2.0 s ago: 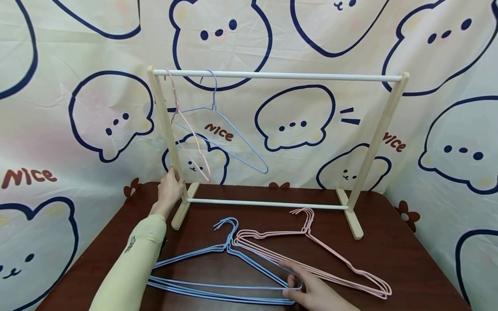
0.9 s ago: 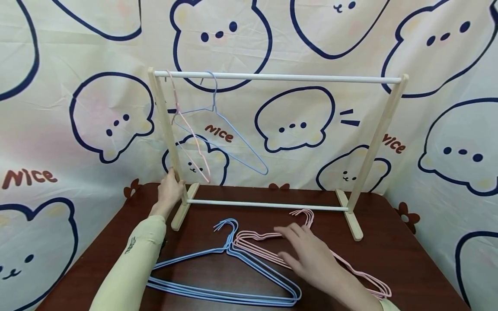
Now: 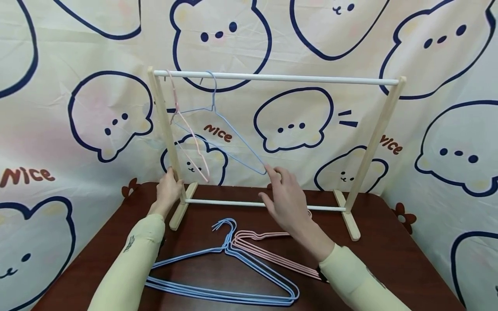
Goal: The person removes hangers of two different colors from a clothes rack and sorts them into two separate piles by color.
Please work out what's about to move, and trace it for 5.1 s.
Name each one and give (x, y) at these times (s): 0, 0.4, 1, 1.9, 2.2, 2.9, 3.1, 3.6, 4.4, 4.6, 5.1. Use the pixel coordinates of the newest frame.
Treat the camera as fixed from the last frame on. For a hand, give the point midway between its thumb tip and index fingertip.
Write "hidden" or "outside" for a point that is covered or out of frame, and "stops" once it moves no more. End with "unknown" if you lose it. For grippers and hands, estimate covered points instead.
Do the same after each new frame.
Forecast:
blue wire hanger: (215, 133) (215, 133) (213, 133) (222, 125) (231, 129) (258, 160) (263, 175) (256, 215) (226, 264) (224, 266) (222, 271)
right hand: (258, 179) (249, 167) (245, 163) (256, 162) (266, 170) (292, 200) (300, 213) (302, 236) (278, 265) (276, 269) (269, 283)

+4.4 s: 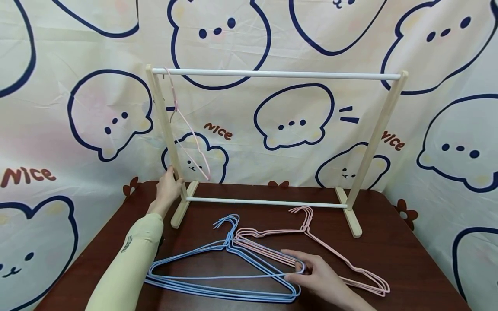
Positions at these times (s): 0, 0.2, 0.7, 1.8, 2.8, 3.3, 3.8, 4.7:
pink wire hanger: (184, 134) (184, 134) (184, 134) (184, 134) (184, 134) (181, 135) (181, 134) (198, 128)
right hand: (278, 263) (277, 267) (270, 281) (243, 203) (207, 171) (193, 160) (195, 152) (228, 160)

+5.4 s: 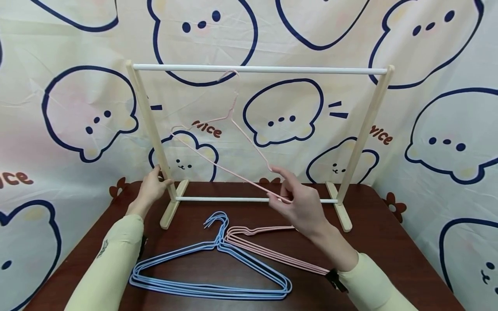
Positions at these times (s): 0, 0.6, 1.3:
pink wire hanger: (229, 149) (267, 171) (300, 215)
right hand: (266, 182) (305, 207) (343, 241)

